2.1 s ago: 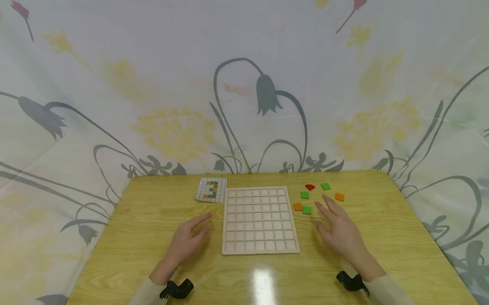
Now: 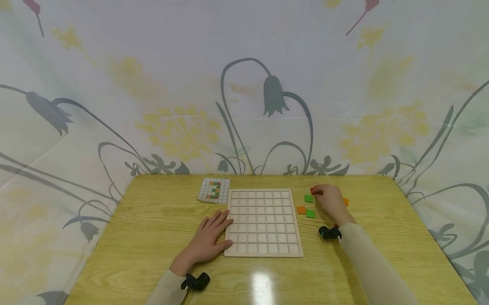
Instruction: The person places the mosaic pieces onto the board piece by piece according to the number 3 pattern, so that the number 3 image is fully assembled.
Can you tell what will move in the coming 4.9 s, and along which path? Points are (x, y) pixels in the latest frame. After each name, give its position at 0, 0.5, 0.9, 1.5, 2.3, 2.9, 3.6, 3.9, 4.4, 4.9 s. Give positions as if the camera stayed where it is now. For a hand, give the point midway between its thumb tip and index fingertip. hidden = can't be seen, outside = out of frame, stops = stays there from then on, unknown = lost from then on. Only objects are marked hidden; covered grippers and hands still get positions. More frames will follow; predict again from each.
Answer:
red quarter-circle mosaic tile: (313, 190) (314, 191) (317, 191) (302, 191) (274, 198) (270, 201) stops
right hand: (314, 193) (315, 193) (314, 191) (299, 190) (272, 199) (270, 201) (269, 201) (270, 201) (270, 203) (275, 197)

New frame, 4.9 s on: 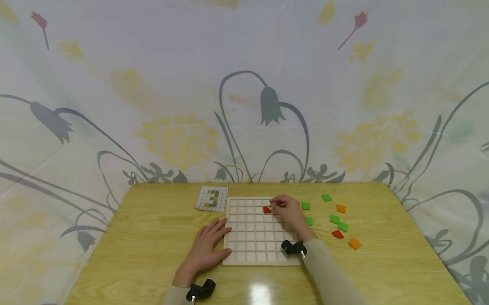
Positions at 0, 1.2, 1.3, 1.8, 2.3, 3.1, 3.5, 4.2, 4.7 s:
green square mosaic tile: (309, 221) (309, 221) (309, 221) (309, 221) (308, 221) (312, 222) (310, 219) (290, 214) (275, 210)
right hand: (273, 204) (309, 214) (311, 216) (312, 224) (308, 221) (310, 222) (309, 220) (289, 213) (274, 210)

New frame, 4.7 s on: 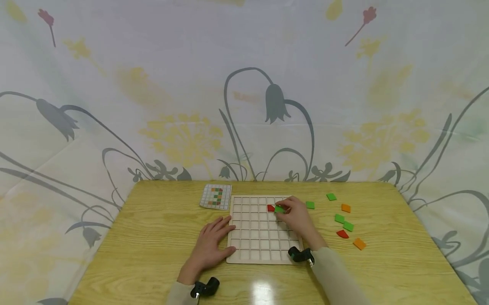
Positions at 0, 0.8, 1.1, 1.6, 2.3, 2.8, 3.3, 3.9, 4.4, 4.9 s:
green square mosaic tile: (279, 209) (263, 206) stops
right hand: (278, 209) (263, 205) (263, 206) (262, 207) (262, 207) (268, 202) (284, 199) (303, 206) (304, 213) (305, 214)

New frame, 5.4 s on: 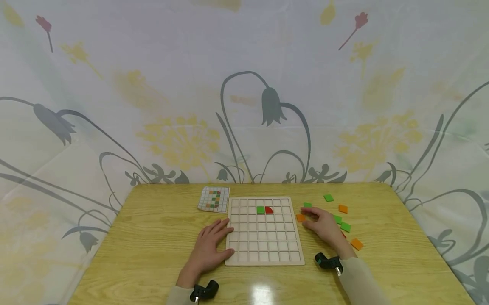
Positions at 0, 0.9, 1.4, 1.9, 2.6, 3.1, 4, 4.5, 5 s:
orange square mosaic tile: (300, 218) (302, 218) (300, 215) (288, 212) (273, 211) (261, 208) (252, 211) stops
right hand: (303, 215) (301, 217) (299, 215) (287, 211) (273, 210) (262, 208) (253, 209) stops

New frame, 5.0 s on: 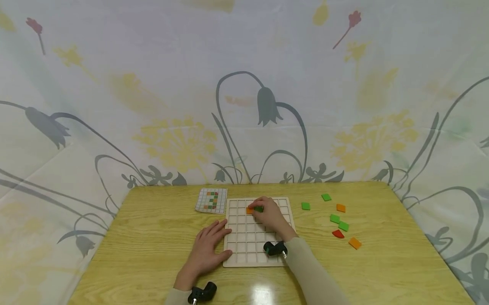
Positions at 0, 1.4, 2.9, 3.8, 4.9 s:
green square mosaic tile: (306, 206) (306, 206) (306, 205) (305, 207) (291, 204)
right hand: (252, 210) (257, 207) (303, 204) (305, 204) (290, 204)

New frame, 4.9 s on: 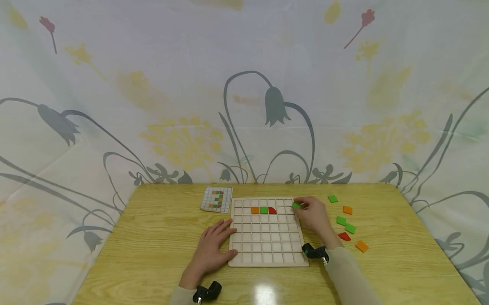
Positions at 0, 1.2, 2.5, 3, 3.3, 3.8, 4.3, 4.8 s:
green square mosaic tile: (296, 205) (273, 216) stops
right hand: (296, 205) (274, 216) (276, 217) (277, 218) (277, 218) (276, 219) (276, 217) (278, 215)

